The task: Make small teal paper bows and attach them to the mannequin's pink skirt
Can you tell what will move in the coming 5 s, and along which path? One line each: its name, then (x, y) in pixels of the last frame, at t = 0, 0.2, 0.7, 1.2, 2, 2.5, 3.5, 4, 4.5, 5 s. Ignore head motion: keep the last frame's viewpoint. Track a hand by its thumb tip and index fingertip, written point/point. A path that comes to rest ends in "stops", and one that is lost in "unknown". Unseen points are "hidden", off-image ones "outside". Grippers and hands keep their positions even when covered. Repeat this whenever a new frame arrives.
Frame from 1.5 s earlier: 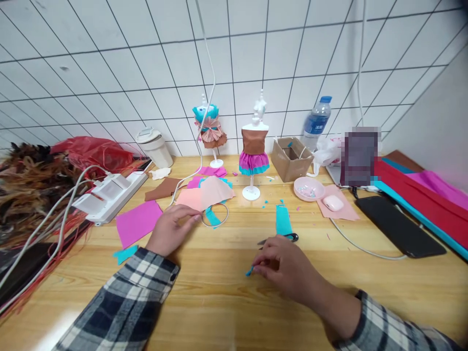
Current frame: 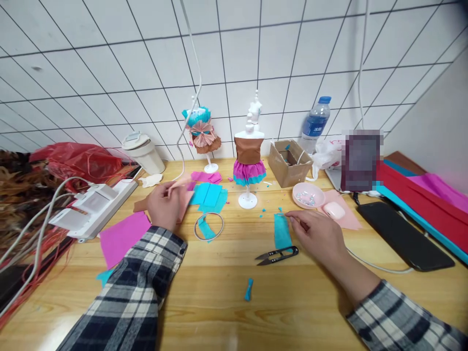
peach paper sheet: (183, 200) (198, 190) (193, 200) (185, 207) stops
crumpled teal paper strip: (206, 228) (206, 228) (206, 228) (196, 213) (249, 263) (252, 246) (251, 253) (197, 227) (210, 237) (225, 257)
left hand: (180, 190)/(183, 186) (186, 195)/(192, 191) (199, 210)/(202, 201) (197, 212)/(195, 214) (253, 259)/(249, 256) (234, 236)/(232, 232) (259, 258)/(259, 254) (207, 228)/(201, 206) (215, 244)/(217, 214) (235, 249)/(238, 233)
right hand: (294, 219)/(288, 215) (293, 220)/(286, 216) (293, 221)/(286, 218) (291, 225)/(284, 222) (263, 267)/(257, 255) (270, 254)/(265, 242) (263, 266)/(262, 246) (300, 225)/(296, 221) (282, 248)/(277, 241) (280, 253)/(277, 254)

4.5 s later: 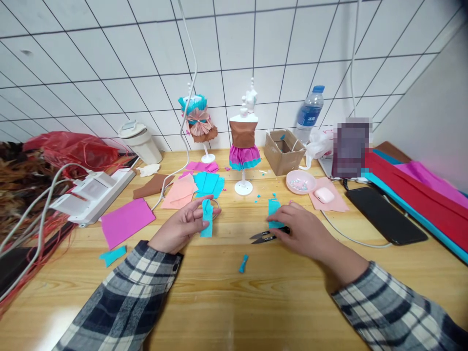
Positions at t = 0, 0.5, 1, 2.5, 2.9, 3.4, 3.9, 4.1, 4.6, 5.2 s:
black thread snips: (268, 235) (270, 227) (257, 253) (253, 246) (260, 242) (267, 237) (273, 234) (277, 228) (269, 229) (270, 230)
crumpled teal paper strip: (207, 218) (221, 236) (236, 240) (245, 236) (247, 238) (247, 242) (195, 208) (195, 209) stops
left hand: (211, 223)/(214, 198) (230, 227)/(233, 215) (241, 241)/(239, 208) (248, 245)/(246, 210) (251, 247)/(250, 213) (253, 250)/(253, 215) (205, 205)/(204, 195) (206, 207)/(208, 199) (234, 224)/(237, 224) (243, 234)/(247, 228)
right hand: (274, 228)/(270, 222) (272, 230)/(269, 231) (255, 240)/(258, 257) (257, 239)/(257, 251) (255, 239)/(254, 250) (255, 238)/(256, 252) (260, 236)/(261, 229) (266, 227)/(264, 223) (259, 228)/(260, 229) (254, 227)/(254, 232)

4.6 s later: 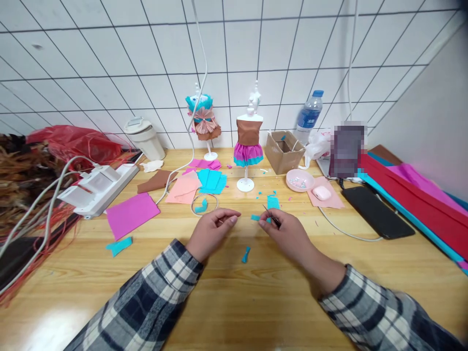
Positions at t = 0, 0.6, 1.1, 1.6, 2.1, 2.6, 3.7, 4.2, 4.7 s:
black thread snips: (273, 216) (271, 217) (264, 223) (265, 228) (267, 225) (269, 224) (250, 233) stops
small teal paper piece: (257, 217) (253, 221) (245, 224) (245, 227) (250, 227) stops
left hand: (238, 216)/(240, 217) (246, 224)/(250, 220) (247, 224)/(244, 225) (246, 220)/(242, 221) (254, 231)/(254, 236) (253, 230)/(251, 234) (249, 225)/(248, 229) stops
right hand: (260, 221)/(261, 222) (256, 219)/(256, 225) (251, 226)/(250, 231) (251, 233)/(251, 236) (255, 231)/(254, 234) (256, 226)/(255, 228) (249, 234)/(247, 248) stops

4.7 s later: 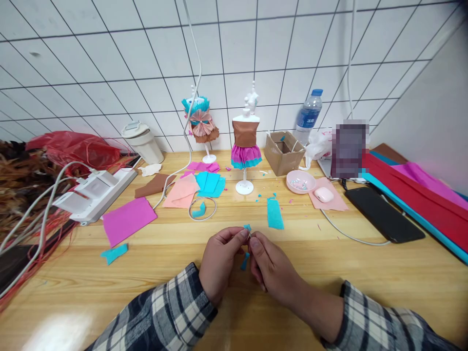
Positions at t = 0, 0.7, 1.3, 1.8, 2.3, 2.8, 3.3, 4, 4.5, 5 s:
small teal paper piece: (247, 230) (241, 225) (236, 220) (239, 222) (241, 224) stops
left hand: (250, 232)/(249, 234) (240, 226)/(244, 224) (241, 225)/(238, 223) (243, 227)/(240, 225) (244, 229)/(242, 226) (246, 230)/(243, 228) (245, 229)/(244, 227) (244, 228)/(245, 227) stops
right hand: (250, 237)/(248, 255) (248, 245)/(253, 264) (247, 247)/(253, 268) (247, 244)/(253, 264) (248, 243)/(252, 262) stops

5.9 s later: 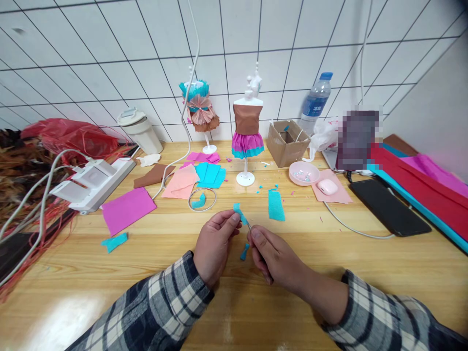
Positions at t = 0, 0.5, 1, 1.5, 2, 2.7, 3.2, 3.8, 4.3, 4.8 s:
black thread snips: (249, 228) (250, 227) (249, 228) (249, 227) (250, 229) (251, 227) (251, 227) (262, 228) (260, 234) (261, 235)
small teal paper piece: (240, 214) (242, 215) (242, 216) (243, 217) (243, 217) (243, 218) (245, 220) (246, 226) (251, 229) (253, 231)
left hand: (241, 216)/(239, 215) (243, 218)/(242, 217) (244, 219)/(241, 216) (244, 218)/(241, 216) (243, 218)/(242, 217) (247, 222)/(243, 218) (248, 222)/(244, 219) (250, 229)/(247, 227) (254, 231)/(251, 229) (255, 232)/(254, 229)
right hand: (251, 229)/(251, 248) (250, 229)/(252, 247) (248, 229)/(254, 249) (249, 229)/(254, 250) (248, 230)/(252, 248) (249, 229)/(253, 248) (249, 229)/(253, 248) (266, 218)/(267, 236) (262, 222)/(267, 239) (261, 224)/(265, 240)

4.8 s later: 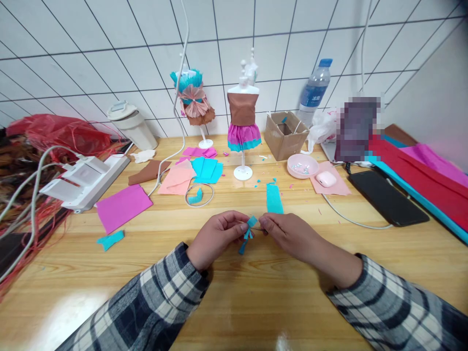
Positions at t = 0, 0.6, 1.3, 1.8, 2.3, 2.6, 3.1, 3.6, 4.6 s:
black thread snips: (259, 229) (260, 230) (273, 211) (286, 206) stops
small teal paper piece: (250, 225) (251, 226) (216, 198) (241, 214) (244, 215) (222, 202) stops
tiny teal paper sliver: hidden hidden hidden hidden (252, 225) (255, 215) (251, 224) (243, 223) hidden
left hand: (252, 226)/(252, 223) (254, 227)/(254, 226) (222, 200)/(221, 194) (243, 216)/(239, 208) (247, 219)/(242, 209) (226, 206)/(222, 187) (253, 225)/(253, 228) (248, 219)/(246, 221) (250, 242)/(234, 240)
right hand: (259, 219)/(263, 234) (259, 218)/(263, 234) (269, 210)/(277, 215) (253, 225)/(249, 222) (250, 224)/(251, 226) (255, 221)/(258, 223) (251, 228)/(253, 231) (257, 223)/(254, 221) (261, 224)/(257, 224)

